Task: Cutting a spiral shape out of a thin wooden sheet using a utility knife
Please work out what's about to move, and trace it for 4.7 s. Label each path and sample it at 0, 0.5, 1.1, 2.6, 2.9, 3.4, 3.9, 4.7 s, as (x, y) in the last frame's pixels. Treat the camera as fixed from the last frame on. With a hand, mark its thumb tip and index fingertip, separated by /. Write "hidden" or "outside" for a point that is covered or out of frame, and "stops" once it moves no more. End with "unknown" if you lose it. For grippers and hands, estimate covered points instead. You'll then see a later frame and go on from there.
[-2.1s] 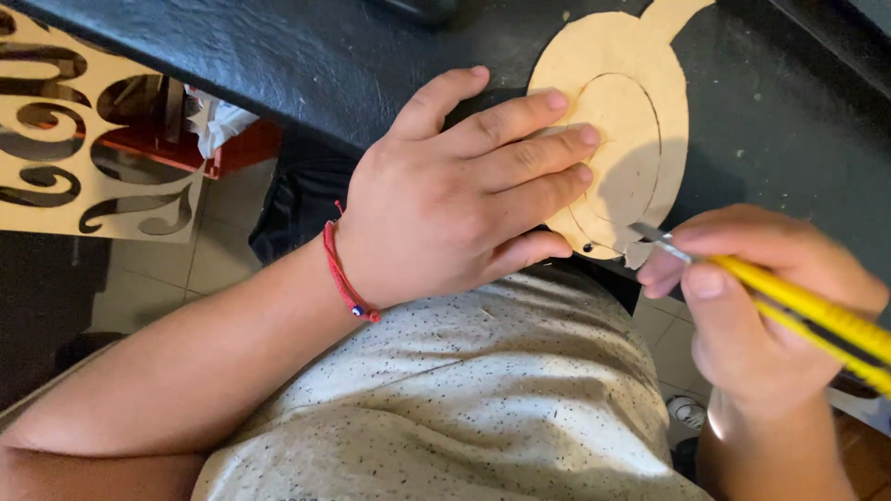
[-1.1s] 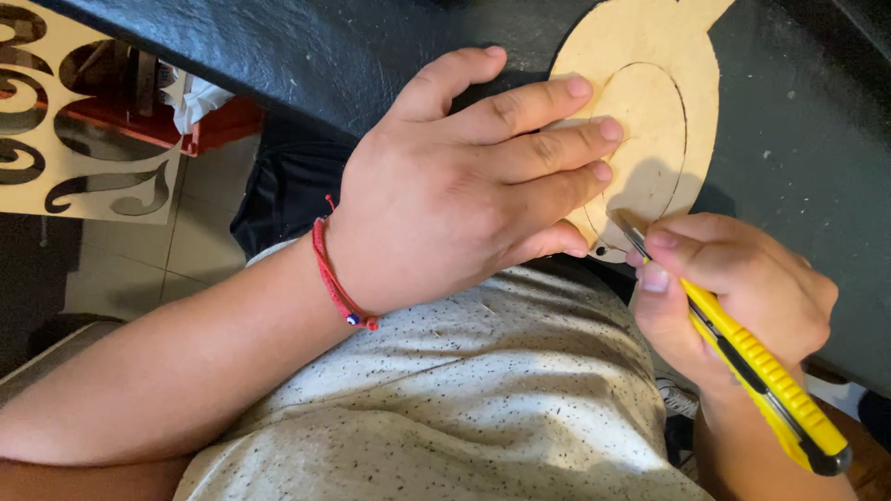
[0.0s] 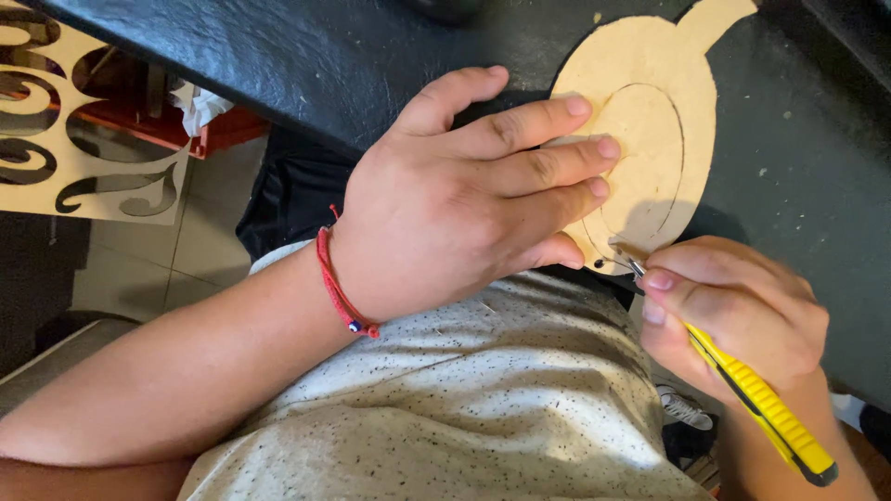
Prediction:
wooden spiral cutout: (638, 145) (644, 154) (670, 189) (656, 436) (651, 429) (667, 431) (799, 490) outside
yellow utility knife: (738, 379) (875, 327) (793, 187) (856, 236) stops
left hand: (599, 250)/(603, 189) (588, 278)/(605, 190) (632, 276)/(620, 281) (666, 474)/(656, 435) (635, 467)/(616, 431) (643, 472)/(646, 436) outside outside
right hand: (648, 287)/(654, 288) (824, 290)/(795, 278) (779, 226)/(837, 222) (640, 400)/(648, 381) (628, 399)/(643, 398) (648, 406)/(666, 404) outside outside

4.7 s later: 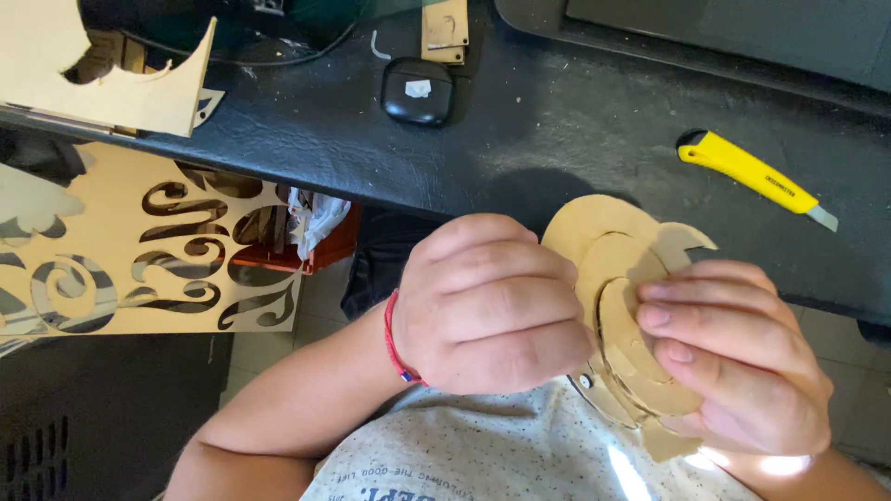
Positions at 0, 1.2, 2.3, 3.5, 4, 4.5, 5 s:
wooden spiral cutout: (624, 309) (636, 322) (579, 288) (574, 249) (618, 202) (634, 199) (635, 198)
left hand: (562, 344)/(593, 338) (579, 320)/(585, 317) (577, 286)/(581, 259) (553, 327)/(591, 342) (524, 251)/(547, 210) (591, 301)/(596, 306) (585, 302)/(579, 314)
right hand: (672, 364)/(668, 349) (687, 329)/(711, 310) (640, 277)/(614, 277) (685, 323)/(651, 267) (647, 306)/(659, 279) (662, 294)/(664, 271) (666, 297)/(659, 274)

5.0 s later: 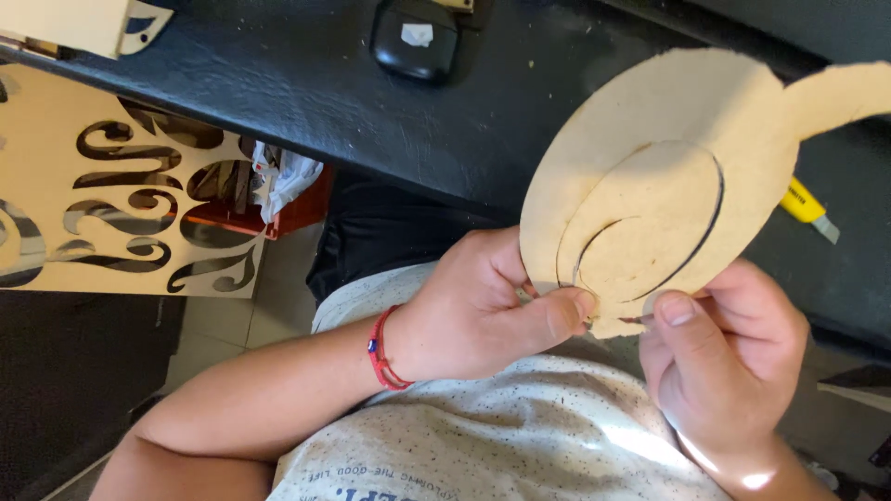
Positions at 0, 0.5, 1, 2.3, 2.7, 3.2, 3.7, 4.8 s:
wooden spiral cutout: (654, 188) (641, 192) (594, 245) (608, 327) (613, 350) (598, 319) (590, 306) (590, 313)
yellow utility knife: (803, 205) (803, 205) (803, 205) (803, 205) (803, 205) (803, 205) hidden (596, 366)
left hand: (589, 300)/(580, 313) (575, 298)/(583, 296) (556, 258)/(540, 282) (570, 326)/(534, 340) (566, 344)/(559, 344) (552, 320)/(539, 335) (544, 318)/(514, 327) (549, 330)/(520, 336)
right hand: (674, 301)/(666, 274) (660, 304)/(656, 269) (612, 306)/(609, 274) (639, 351)/(595, 343) (636, 367)/(595, 351) (764, 185)/(763, 175) (825, 364)/(829, 338) (621, 398)/(604, 362)

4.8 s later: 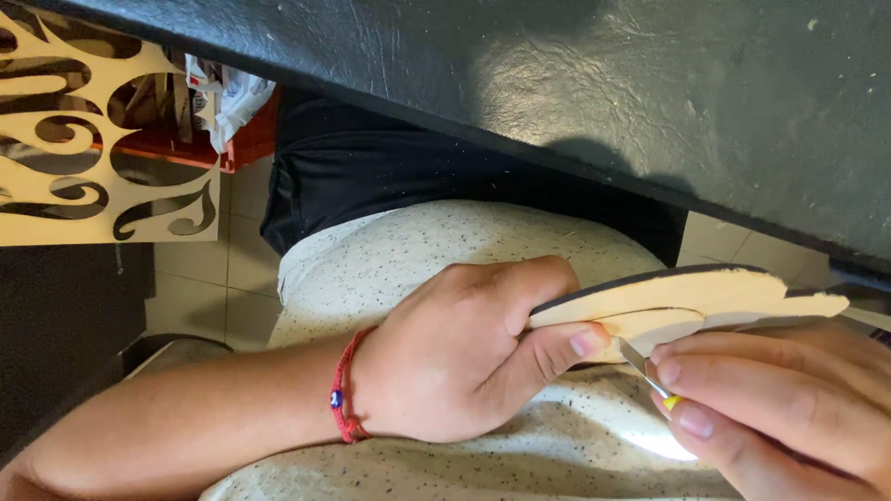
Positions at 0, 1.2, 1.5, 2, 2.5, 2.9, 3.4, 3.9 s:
wooden spiral cutout: (657, 309) (668, 348) (660, 342) (654, 336) (649, 338) (672, 346) (667, 283) (647, 293)
yellow utility knife: (674, 404) (683, 434) (680, 426) (677, 415) (681, 420) (718, 467) (872, 413) (872, 403)
left hand: (595, 338)/(544, 332) (598, 357)/(591, 346) (594, 358)/(582, 342) (589, 357)/(578, 341) (588, 356)/(567, 344) (609, 354)/(611, 336) (652, 341)/(670, 283) (636, 349)/(639, 301)
right hand: (681, 412)/(660, 364) (649, 452)/(663, 394) (654, 448)/(654, 397) (654, 439)/(645, 397) (642, 453)/(652, 395) (667, 469)/(692, 421) (703, 329)/(804, 285) (693, 329)/(740, 267)

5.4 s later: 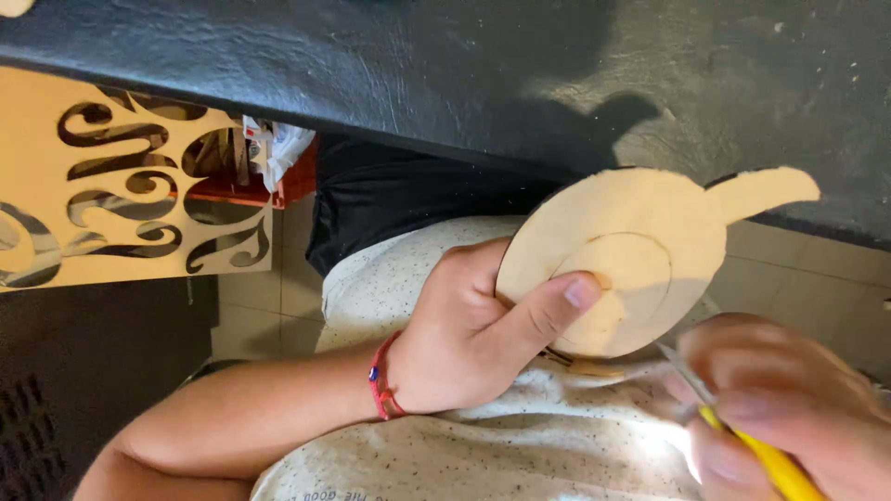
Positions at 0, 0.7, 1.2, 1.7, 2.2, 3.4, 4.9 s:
wooden spiral cutout: (615, 264) (600, 263) (595, 260) (592, 259) (591, 260) (587, 268) (587, 254)
yellow utility knife: (768, 456) (710, 407) (677, 401) (662, 398) (642, 390) (641, 415) (640, 418)
left hand: (583, 293)/(582, 297) (576, 286)/(542, 315) (574, 282)/(556, 313) (571, 278)/(560, 308) (570, 277)/(554, 308) (564, 292)/(544, 315) (569, 278)/(548, 299)
right hand: (707, 413)/(729, 415) (688, 382)/(680, 336) (666, 369)/(659, 325) (672, 367)/(662, 324) (671, 363)/(662, 324) (640, 372)/(649, 339) (629, 363)/(640, 342)

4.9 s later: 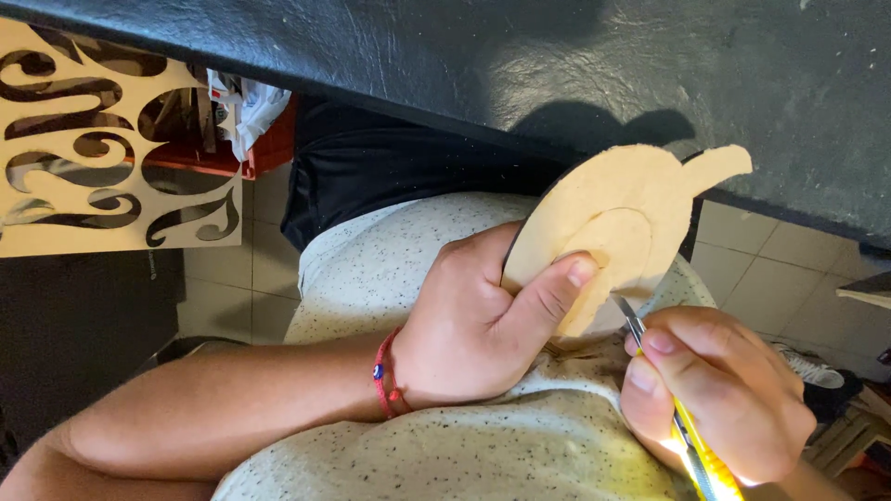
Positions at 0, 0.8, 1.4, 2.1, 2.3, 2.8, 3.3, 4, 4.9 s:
wooden spiral cutout: (601, 244) (602, 250) (605, 272) (598, 284) (609, 290) (642, 291) (626, 293) (622, 292) (622, 268)
yellow utility knife: (689, 438) (694, 437) (798, 242) (875, 99) (880, 109) stops
left hand: (583, 268)/(554, 289) (583, 272)/(554, 292) (571, 294)/(597, 257) (577, 343)/(596, 279) (590, 349)/(607, 286) (616, 365)/(634, 313) (605, 359)/(617, 316) (589, 352)/(610, 312) (600, 329)/(617, 289)

